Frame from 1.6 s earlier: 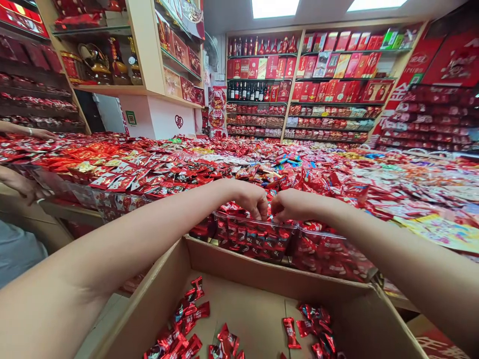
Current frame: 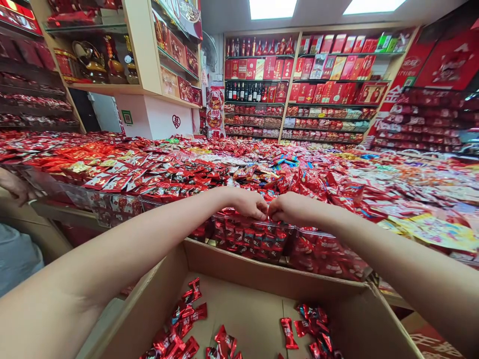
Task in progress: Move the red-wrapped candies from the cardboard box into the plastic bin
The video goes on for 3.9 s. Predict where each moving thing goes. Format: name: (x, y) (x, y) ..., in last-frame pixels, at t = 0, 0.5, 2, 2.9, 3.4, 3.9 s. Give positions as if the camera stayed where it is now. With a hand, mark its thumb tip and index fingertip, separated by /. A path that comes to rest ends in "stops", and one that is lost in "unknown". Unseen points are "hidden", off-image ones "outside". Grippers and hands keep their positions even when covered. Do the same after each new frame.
red-wrapped candy: hidden hidden (271, 345) (265, 316) (259, 187) (222, 191)
left hand: (263, 220)/(261, 222) (258, 221)/(263, 225) (238, 320)/(249, 307) (264, 327)/(270, 284) (238, 349)/(260, 337) (228, 337)/(234, 339)
right hand: (278, 218)/(269, 222) (278, 217)/(271, 221) (259, 353)/(262, 351) (272, 300)/(275, 314) (259, 194)/(259, 199) (224, 196)/(222, 199)

